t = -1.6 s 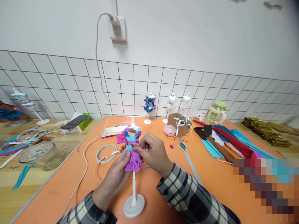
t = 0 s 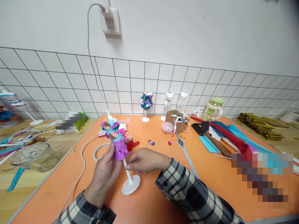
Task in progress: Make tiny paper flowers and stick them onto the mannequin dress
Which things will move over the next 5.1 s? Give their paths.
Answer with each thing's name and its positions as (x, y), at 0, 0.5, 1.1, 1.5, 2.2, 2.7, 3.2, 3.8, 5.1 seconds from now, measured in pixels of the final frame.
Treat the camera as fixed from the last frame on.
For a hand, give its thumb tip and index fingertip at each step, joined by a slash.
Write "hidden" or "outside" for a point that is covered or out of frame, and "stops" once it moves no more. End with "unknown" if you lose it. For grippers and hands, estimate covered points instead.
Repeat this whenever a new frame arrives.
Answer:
mini mannequin in purple and blue dress: (120, 147) (120, 145) (125, 147) (125, 147) (125, 148) (130, 151) (130, 153) (130, 155) (128, 149)
red and magenta paper flower: (170, 143) (170, 143) (169, 145) (169, 146) (169, 149) (135, 140) (131, 144) (130, 145) (120, 141)
left hand: (116, 142)/(122, 140) (117, 145)/(121, 143) (123, 148)/(124, 141) (124, 149)/(126, 144) (123, 148)/(125, 144) (128, 152)/(132, 143) (131, 154)/(134, 143) (129, 156)/(134, 143) (128, 149)/(130, 144)

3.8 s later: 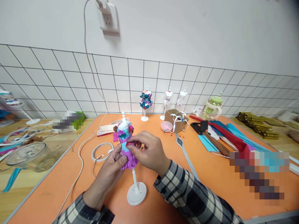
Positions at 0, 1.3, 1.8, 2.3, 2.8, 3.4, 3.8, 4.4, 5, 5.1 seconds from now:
mini mannequin in purple and blue dress: (128, 154) (126, 148) (129, 151) (131, 151) (131, 153) (127, 151) (128, 150) (127, 149) stops
red and magenta paper flower: (128, 144) (118, 141) (123, 143) (125, 145) (127, 148) (121, 143) (121, 143) hidden hidden hidden
teal and purple paper flower: hidden (153, 141) (133, 143) (133, 143) (136, 145) (128, 142) (128, 142) (126, 139) (121, 139) (121, 139)
left hand: (128, 156)/(132, 143) (127, 149)/(128, 144) (132, 151)/(131, 143) (132, 152)/(131, 144) (134, 155)/(130, 147) (130, 151)/(127, 142) (128, 150)/(128, 143) (127, 147)/(125, 143) (125, 147)/(126, 145) (124, 147)/(127, 145)
right hand: (128, 145)/(127, 143) (155, 141)/(155, 141) (129, 145)/(136, 142) (131, 144)/(143, 139) (133, 146)/(144, 138) (131, 143)/(125, 143) (130, 144)/(124, 138) (132, 143)/(125, 136) (143, 148)/(142, 146) (143, 150)/(141, 149)

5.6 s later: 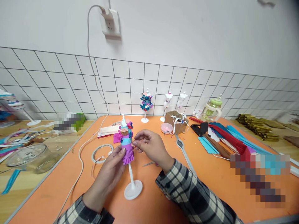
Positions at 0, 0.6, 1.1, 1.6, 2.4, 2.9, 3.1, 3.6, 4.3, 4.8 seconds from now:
mini mannequin in purple and blue dress: (127, 151) (127, 152) (129, 154) (130, 156) (129, 154) (126, 151) (125, 149) (125, 148) (130, 152) (129, 152)
teal and purple paper flower: (121, 141) (122, 142) (124, 144) (126, 145) (125, 142) hidden hidden hidden hidden hidden
tiny brown and peach paper flower: (133, 145) (128, 146) (128, 149) (129, 147) (128, 146) hidden hidden hidden hidden hidden
teal and purple paper flower: hidden hidden hidden hidden hidden (152, 157) (153, 156) (136, 145) (129, 149) (125, 149)
left hand: (127, 149)/(127, 146) (128, 151)/(126, 144) (128, 152)/(130, 147) (130, 155)/(129, 148) (127, 152)/(127, 146) (127, 152)/(127, 148) (126, 149)/(126, 146) stops
right hand: (131, 143)/(133, 140) (128, 145)/(129, 146) (131, 150)/(130, 146) (131, 147)/(129, 147) (128, 148)/(127, 141) (154, 151)/(153, 148) (154, 157)/(154, 154) (137, 148)/(141, 146) (127, 150)/(133, 148) (125, 150)/(124, 148)

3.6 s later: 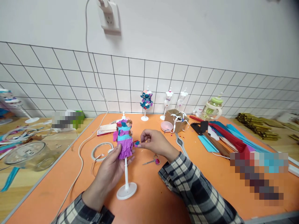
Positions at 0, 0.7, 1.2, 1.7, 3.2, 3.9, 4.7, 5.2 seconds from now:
brown and peach paper flower: hidden hidden hidden (129, 134) (129, 133) (120, 135) (124, 137) (126, 136)
teal and purple paper flower: (136, 143) (129, 147) (125, 147) (121, 145) (122, 142) (116, 144) stops
red and magenta paper flower: (157, 161) (157, 161) (157, 161) (157, 161) (135, 142) (130, 148) (127, 151) (129, 150)
left hand: (124, 145)/(127, 144) (126, 148)/(130, 146) (125, 146)/(128, 143) (125, 148)/(127, 146) (126, 149)/(126, 144) (123, 151)/(124, 147) (126, 149)/(125, 148) (121, 148)/(125, 145)
right hand: (137, 146)/(141, 144) (127, 148)/(133, 147) (125, 148)/(124, 146) (158, 155)/(158, 149) (133, 143)/(133, 141) (126, 150)/(131, 147) (125, 153)/(131, 147) (122, 152)/(135, 145)

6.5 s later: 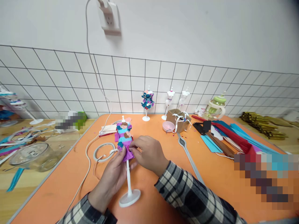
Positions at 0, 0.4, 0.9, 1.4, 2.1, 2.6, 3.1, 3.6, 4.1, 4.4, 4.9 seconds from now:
mini mannequin in purple and blue dress: (126, 148) (124, 148) (123, 147) (126, 148) (125, 148) (122, 145) (119, 149) (116, 148) (116, 147) (116, 146) (118, 148)
brown and peach paper flower: (127, 135) (123, 135) (122, 134) (125, 136) (123, 135) (119, 133) (111, 136) (103, 142) (105, 141) (106, 140) (110, 140)
teal and purple paper flower: (120, 145) (117, 145) (116, 144) (119, 145) (118, 145) (115, 145) (112, 148) (109, 153) (109, 154) (109, 153) (111, 152)
red and magenta paper flower: (129, 149) (127, 149) (125, 148) (128, 150) (127, 149) (124, 148) (117, 151) (121, 150) (123, 148) (122, 147) (124, 150)
small brown paper scrap: hidden hidden hidden (151, 140) (149, 138) (130, 150) (155, 142) hidden hidden hidden hidden
left hand: (128, 147)/(129, 146) (125, 146)/(127, 145) (122, 146)/(125, 143) (123, 149)/(124, 145) (125, 151)/(126, 145) (123, 152)/(124, 147) (114, 152)/(124, 145) (119, 153)/(122, 147) (122, 153)/(125, 148) (120, 151)/(123, 148) (125, 157)/(124, 153)
right hand: (130, 149)/(129, 149) (127, 149)/(124, 148) (129, 148)/(125, 145) (162, 152)/(160, 150) (151, 138)/(150, 139) (131, 151)/(130, 150) (158, 145)/(155, 143) (129, 152)/(128, 150) (128, 155)/(126, 157) (121, 160)/(124, 158) (128, 153)/(126, 152)

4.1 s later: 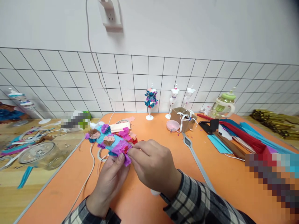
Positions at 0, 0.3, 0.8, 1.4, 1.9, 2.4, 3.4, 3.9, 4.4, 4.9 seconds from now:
mini mannequin in purple and blue dress: (120, 147) (119, 146) (121, 148) (124, 150) (126, 151) (125, 150) (142, 152) (148, 154) (147, 157) (147, 157)
white tape roll: (105, 155) (105, 155) (105, 155) (105, 155) (105, 155) (105, 155) (105, 155) (112, 151) (119, 146) (128, 140)
brown and peach paper flower: (108, 141) (109, 140) (113, 139) (116, 139) (118, 138) (117, 138) (140, 140) (147, 145) (148, 146) hidden
teal and purple paper flower: (112, 154) (112, 153) (115, 152) (117, 152) (118, 150) (117, 150) (135, 149) (143, 150) (144, 151) hidden
left hand: (125, 154)/(128, 149) (124, 152)/(126, 148) (129, 158)/(128, 153) (129, 158)/(128, 149) (127, 154)/(129, 147) (125, 153)/(127, 148) (133, 153)/(132, 145) (117, 152)/(113, 153) unknown
right hand: (132, 156)/(130, 158) (124, 161)/(128, 158) (131, 153)/(129, 152) (129, 155)/(132, 154) (132, 153)/(133, 153) (132, 154)/(135, 152) (138, 182)/(139, 184) (145, 178)/(147, 183) (148, 172)/(158, 185) (156, 138)/(150, 133)

